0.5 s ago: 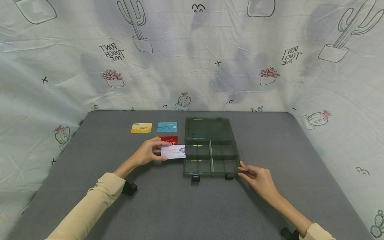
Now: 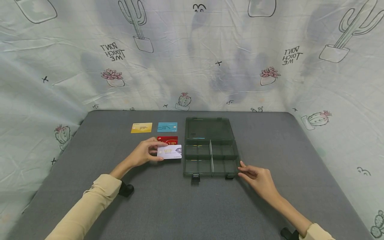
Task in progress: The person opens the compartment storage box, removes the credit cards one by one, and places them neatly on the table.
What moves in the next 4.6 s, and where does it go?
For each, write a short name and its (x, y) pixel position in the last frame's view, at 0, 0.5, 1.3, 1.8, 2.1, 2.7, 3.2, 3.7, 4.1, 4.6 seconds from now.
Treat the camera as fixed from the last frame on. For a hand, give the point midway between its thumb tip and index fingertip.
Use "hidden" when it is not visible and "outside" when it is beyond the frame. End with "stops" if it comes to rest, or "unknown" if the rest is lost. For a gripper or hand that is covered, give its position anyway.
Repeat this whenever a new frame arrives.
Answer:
pale lavender VIP card: (170, 152) (163, 151) (148, 150) (146, 152) (145, 150) (137, 141) stops
left hand: (162, 153) (155, 152) (140, 150) (138, 153) (136, 152) (128, 144) stops

